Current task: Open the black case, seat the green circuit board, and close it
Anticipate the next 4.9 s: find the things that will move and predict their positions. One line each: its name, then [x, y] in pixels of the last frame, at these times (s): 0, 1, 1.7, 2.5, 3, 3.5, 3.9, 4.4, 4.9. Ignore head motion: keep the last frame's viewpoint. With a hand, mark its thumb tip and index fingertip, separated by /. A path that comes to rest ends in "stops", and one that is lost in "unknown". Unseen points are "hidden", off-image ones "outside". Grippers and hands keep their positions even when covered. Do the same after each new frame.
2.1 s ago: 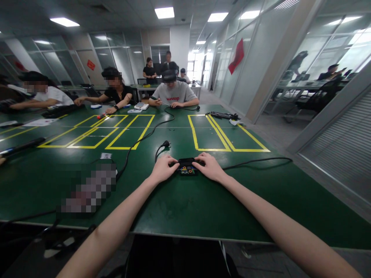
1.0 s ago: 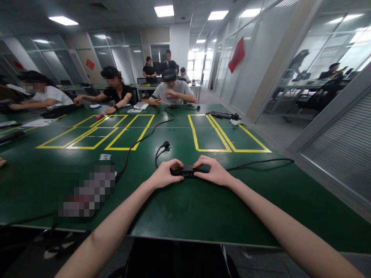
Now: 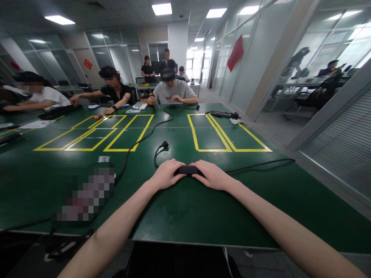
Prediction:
black case lid: [187, 169] [189, 172] [191, 173] [244, 144] [245, 147] [250, 145] [253, 143] hidden hidden
black case base: [187, 173] [188, 176] [191, 177] [243, 147] stops
left hand: [185, 175]/[186, 168] [187, 178]/[187, 170] [187, 179]/[189, 166] [186, 179]/[187, 178] stops
right hand: [192, 176]/[188, 169] [191, 178]/[188, 172] [193, 178]/[191, 175] [243, 145]/[246, 145] [242, 149]/[245, 146] unknown

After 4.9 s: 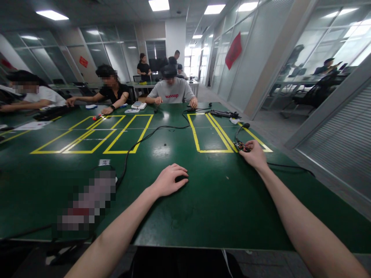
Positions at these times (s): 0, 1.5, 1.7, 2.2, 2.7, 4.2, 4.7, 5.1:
green circuit board with power cord: [243, 147] [190, 182] [190, 182] [188, 180] [187, 181] [185, 175] stops
black case base: [243, 150] [194, 187] stops
left hand: [187, 180]/[189, 180] [191, 189]/[191, 175] [188, 188]/[190, 179] [188, 186]/[188, 178] [186, 187]/[188, 176] [183, 175]/[186, 171] [181, 176]/[185, 169] [180, 177]/[185, 171]
right hand: [239, 151]/[243, 146] [194, 185]/[187, 177] [193, 188]/[187, 181] [192, 185]/[187, 178] [192, 184]/[189, 181] [189, 189]/[188, 184] [187, 189]/[191, 188] [189, 181]/[185, 170]

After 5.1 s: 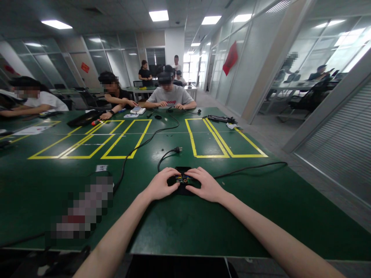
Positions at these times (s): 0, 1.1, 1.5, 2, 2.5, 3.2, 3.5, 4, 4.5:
left hand: [177, 183]/[182, 176] [174, 174]/[175, 175] [175, 184]/[176, 186] [175, 180]/[176, 183] [173, 182]/[177, 184] [174, 180]/[177, 182] [174, 180]/[178, 181] [179, 182]/[175, 184] [182, 184]/[180, 167]
right hand: [186, 187]/[183, 175] [195, 173]/[192, 174] [196, 184]/[194, 185] [194, 188]/[194, 183] [193, 186]/[195, 183] [195, 182]/[194, 184] [193, 181]/[191, 182] [192, 180]/[196, 184] [192, 185]/[195, 185]

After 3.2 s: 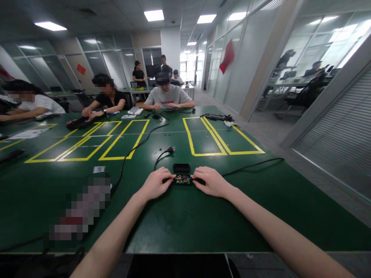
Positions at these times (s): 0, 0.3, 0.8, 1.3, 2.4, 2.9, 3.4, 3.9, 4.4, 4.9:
black case lid: [181, 168] [181, 168] [181, 168] [181, 168] [184, 175] stops
left hand: [172, 179]/[176, 181] [173, 180]/[177, 180] [178, 181]/[174, 183] [181, 183]/[178, 167] [180, 187]/[181, 174] [182, 184]/[180, 177] [184, 185]/[182, 176] [185, 185]/[182, 177] [186, 186]/[184, 170] [184, 187]/[184, 172]
right hand: [194, 181]/[193, 183] [192, 180]/[190, 181] [191, 179]/[195, 183] [191, 183]/[194, 184] [190, 179]/[191, 176] [190, 187]/[185, 177] [190, 183]/[182, 175] [189, 185]/[185, 179] [194, 182]/[182, 175] [188, 180]/[186, 175]

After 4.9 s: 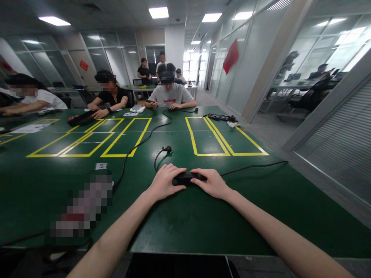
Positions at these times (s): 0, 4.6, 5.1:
left hand: [185, 187]/[186, 172] [183, 181]/[185, 179] [183, 181]/[185, 180]

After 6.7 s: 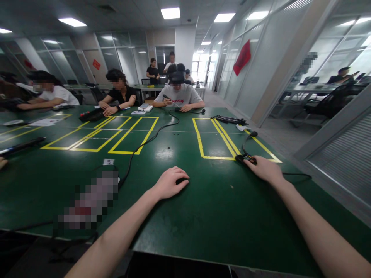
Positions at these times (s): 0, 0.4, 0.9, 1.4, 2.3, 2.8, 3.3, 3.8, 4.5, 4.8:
green circuit board with power cord: [219, 187] [198, 203] [195, 187] [191, 188] [191, 182] [190, 182] [189, 180] [190, 188] [192, 183] [192, 185]
black case lid: [216, 174] [184, 188] [186, 185] [192, 174] stops
black case base: [217, 191] [187, 212] [190, 201] [190, 201] [190, 201] [190, 201] [189, 191] [190, 193] [192, 187] [192, 188]
left hand: [188, 182]/[190, 181] [196, 202]/[191, 186] [191, 201]/[190, 183] [191, 203]/[190, 185] [187, 189]/[184, 182] [180, 181]/[182, 181] [179, 180]/[182, 181] [178, 184]/[180, 185] [181, 183]/[183, 183] [181, 184]/[183, 185]

